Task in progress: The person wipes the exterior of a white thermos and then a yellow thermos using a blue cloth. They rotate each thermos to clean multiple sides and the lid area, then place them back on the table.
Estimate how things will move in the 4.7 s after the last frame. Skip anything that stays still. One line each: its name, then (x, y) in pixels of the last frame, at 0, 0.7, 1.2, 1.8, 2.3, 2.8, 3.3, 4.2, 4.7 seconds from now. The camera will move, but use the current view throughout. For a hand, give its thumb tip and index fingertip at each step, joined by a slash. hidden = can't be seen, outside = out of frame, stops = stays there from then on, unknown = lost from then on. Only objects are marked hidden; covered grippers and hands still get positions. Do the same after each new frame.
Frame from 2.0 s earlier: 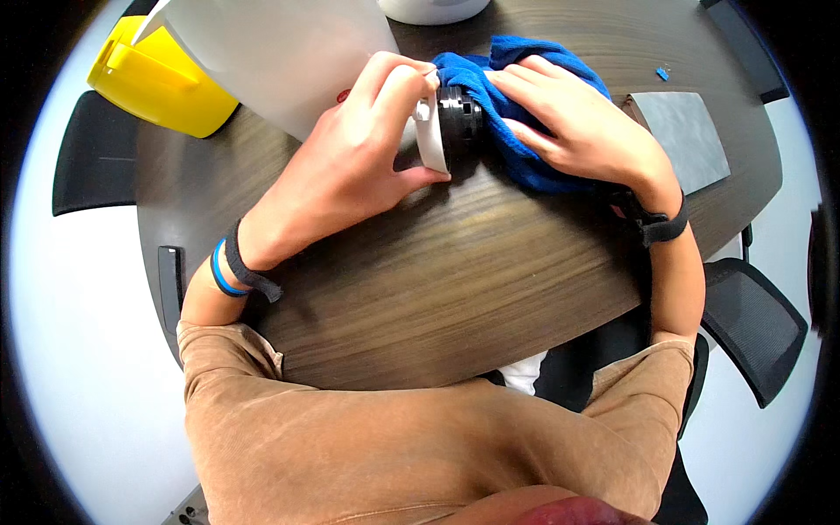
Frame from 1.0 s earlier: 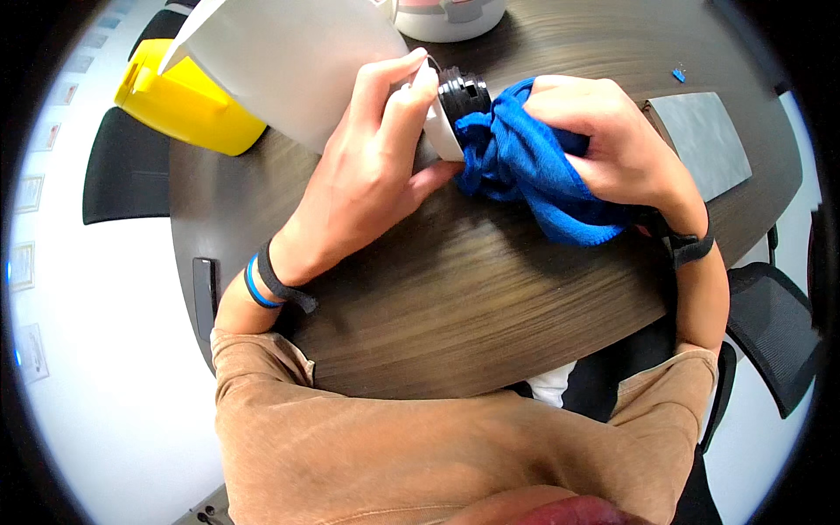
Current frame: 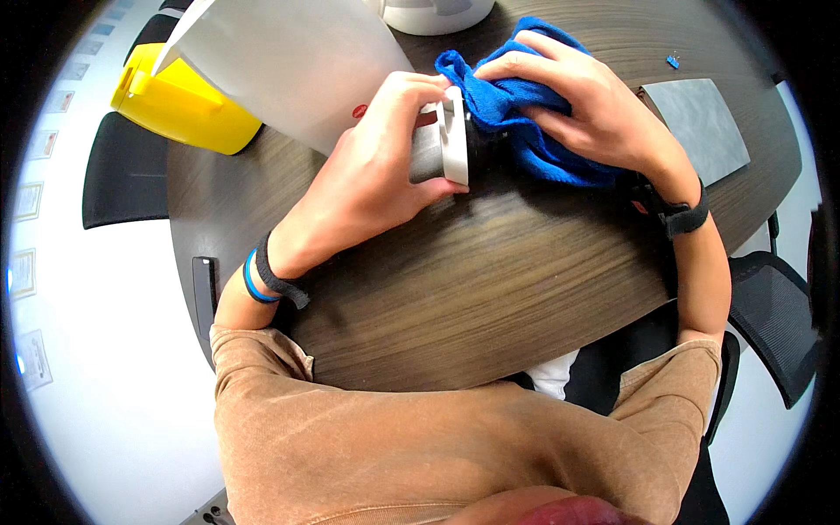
white thermos lid with black stopper: (453, 135) (425, 77) (448, 97) (468, 134) (463, 134) (450, 139) (440, 141) stops
blue cloth: (532, 108) (551, 120) (548, 127) (553, 113) (576, 114) (574, 116) (562, 125) (556, 116) (563, 109)
left hand: (450, 173)/(447, 91) (459, 138)/(370, 32) (446, 147)/(449, 63) (464, 188)/(444, 90) (450, 184)/(450, 97) (441, 188)/(456, 76) (432, 187)/(439, 89) (433, 175)/(436, 85) (440, 175)/(434, 86)
right hand: (543, 104)/(486, 77) (532, 127)/(492, 92) (556, 132)/(514, 86) (541, 110)/(519, 83) (551, 131)/(527, 104) (549, 139)/(525, 110) (538, 175)/(507, 137) (499, 124)/(493, 102) (495, 134)/(491, 113)

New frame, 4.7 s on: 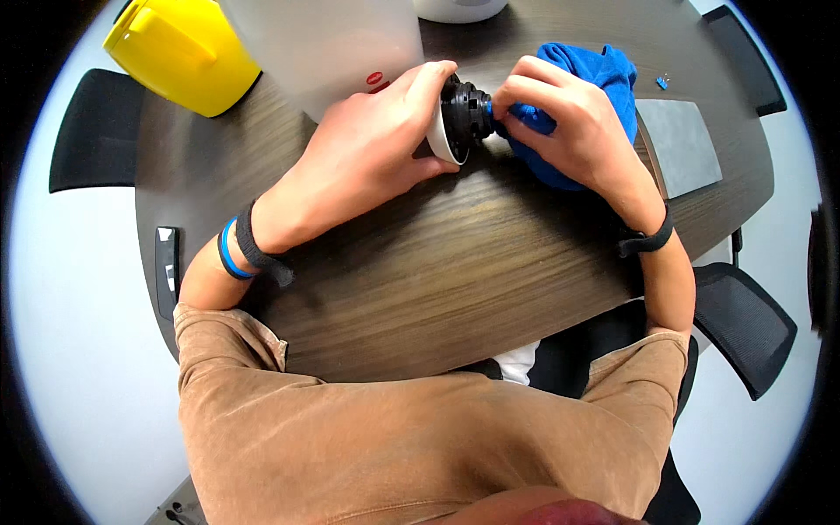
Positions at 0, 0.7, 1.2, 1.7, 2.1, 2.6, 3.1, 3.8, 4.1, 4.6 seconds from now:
white thermos lid with black stopper: (457, 118) (454, 122) (454, 125) (461, 135) (457, 133) (456, 134) (461, 139) (462, 140) (461, 134) (461, 131)
blue cloth: (575, 110) (564, 102) (559, 109) (562, 117) (556, 122) (550, 127) (552, 131) (556, 132) (560, 135) (567, 140)
left hand: (444, 156)/(458, 68) (437, 162)/(447, 75) (436, 168)/(450, 75) (436, 176)/(464, 81) (439, 176)/(462, 80) (434, 169)/(458, 77) (437, 174)/(466, 84) (438, 174)/(463, 80) (441, 170)/(454, 77) (441, 168)/(440, 79)
right hand: (505, 123)/(506, 103) (500, 123)/(495, 99) (503, 123)/(503, 97) (510, 130)/(508, 108) (503, 124)/(510, 102) (503, 124)/(499, 102) (498, 146)/(497, 97) (513, 172)/(496, 156) (517, 176)/(501, 156) (526, 174)/(505, 137)

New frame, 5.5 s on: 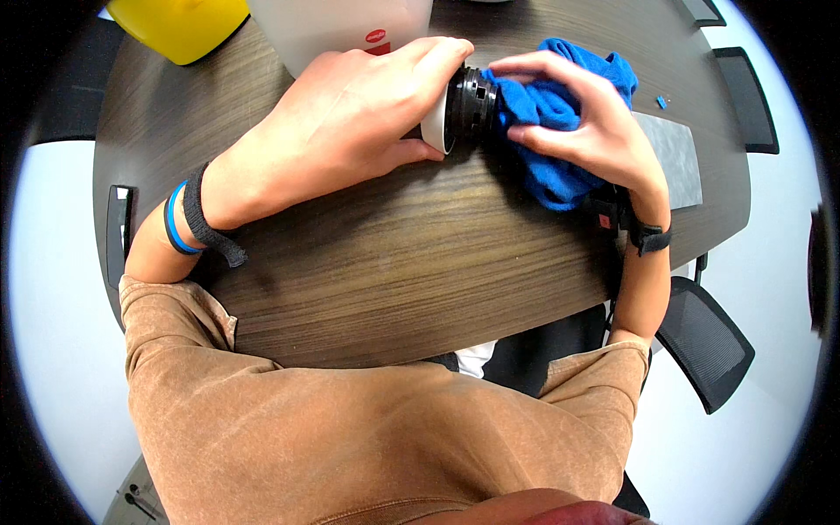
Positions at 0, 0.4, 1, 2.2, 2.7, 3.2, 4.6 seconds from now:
white thermos lid with black stopper: (457, 109) (452, 106) (455, 110) (458, 113) (460, 112) (455, 105) (495, 41)
left hand: (421, 139)/(479, 51) (422, 141)/(476, 51) (424, 144)/(477, 53) (420, 146)/(472, 55) (421, 145)/(470, 53) (419, 141)/(458, 49) outside
right hand: (515, 139)/(496, 72) (519, 127)/(510, 79) (525, 120)/(526, 85) (526, 145)/(509, 126) (519, 115)/(508, 89) (498, 125)/(497, 98) (482, 75)/(520, 5)

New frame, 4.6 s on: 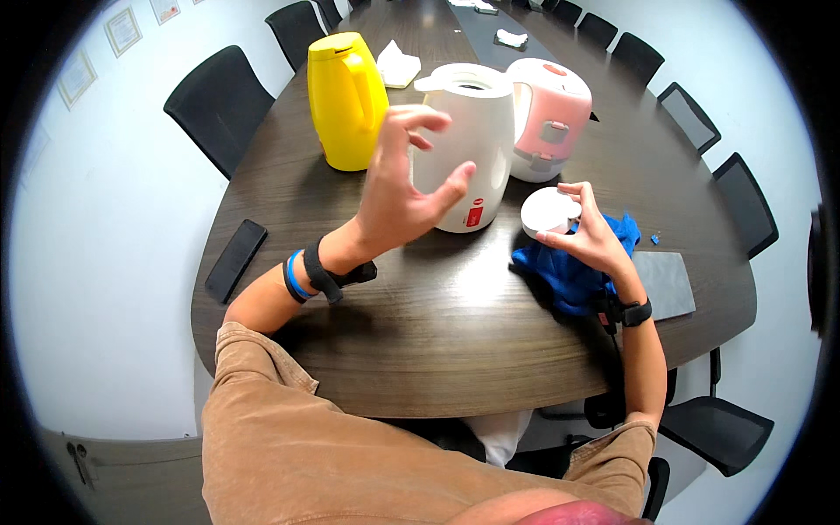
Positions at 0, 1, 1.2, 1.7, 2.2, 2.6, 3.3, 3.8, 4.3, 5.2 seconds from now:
blue cloth: (572, 269) (572, 269) (580, 262) (561, 89) (519, 101) (502, 81) (529, 94) (522, 96) (502, 57) (516, 87)
white thermos: (466, 148) (471, 151) (479, 154) (480, 157) (486, 164) (493, 168) (503, 167) (497, 170) (498, 176) (494, 180)
left hand: (470, 176)/(445, 113) (476, 170)/(438, 101) (482, 177)/(441, 104) (490, 184)/(446, 111) (495, 191)/(457, 111) (495, 196)/(456, 114) (500, 207)/(473, 117) (499, 207)/(469, 120) (493, 208)/(463, 118) (492, 208)/(464, 130)
right hand: (536, 238)/(559, 188) (567, 234)/(582, 191) (571, 299)/(576, 242) (577, 89)/(534, 47) (525, 107)/(504, 67) (492, 94)/(483, 67) (546, 150)/(523, 94) (513, 156)/(527, 112) (499, 101)/(488, 30) (531, 114)/(504, 91)

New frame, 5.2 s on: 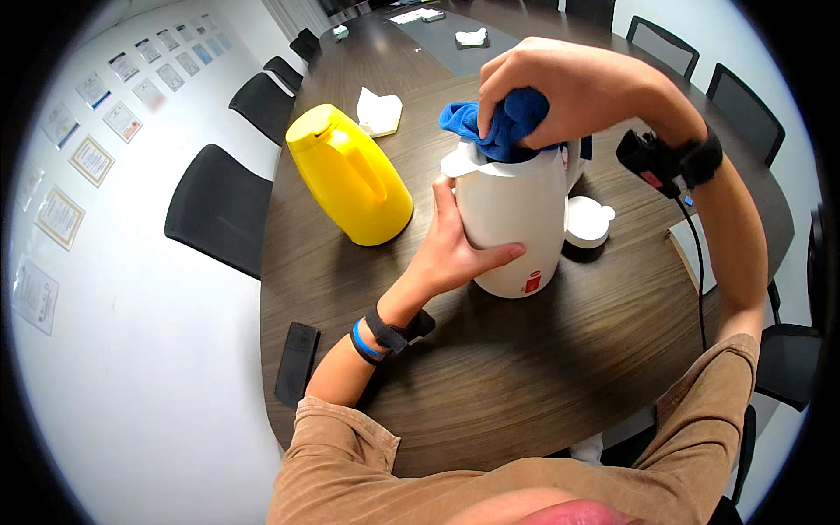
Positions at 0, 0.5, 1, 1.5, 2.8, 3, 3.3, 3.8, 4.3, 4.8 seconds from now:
blue cloth: (501, 125) (475, 83) (499, 130) (480, 134) (446, 159) (477, 137) (476, 135) (515, 106) (512, 124) (615, 172)
left hand: (519, 250)/(466, 176) (518, 251)/(464, 170) (519, 247)/(466, 168) (528, 248)/(462, 159) (530, 248)/(461, 158) (534, 244)/(466, 157) (530, 245)/(464, 158) (528, 246)/(469, 161) (519, 249)/(460, 168) (513, 246)/(461, 171)
right hand: (527, 146)/(491, 131) (479, 84)/(449, 57) (535, 129)/(506, 95) (528, 121)/(487, 106) (474, 150)/(448, 111) (510, 128)/(483, 103) (505, 134)/(478, 104) (534, 84)/(505, 62) (509, 100)/(484, 85) (616, 146)/(617, 123)

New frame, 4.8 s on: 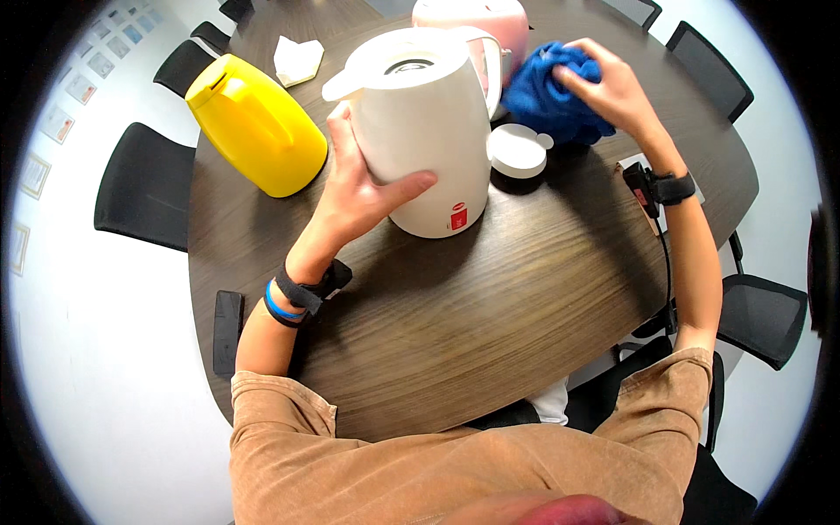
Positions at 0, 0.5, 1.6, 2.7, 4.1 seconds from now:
white thermos lid with black stopper: (518, 156) (519, 144) (393, 43) stops
blue cloth: (558, 94) (550, 126) stops
right hand: (561, 72)/(562, 49) (529, 171)/(500, 124) (433, 71)/(368, 19) (389, 92)/(371, 13) (385, 46)/outside

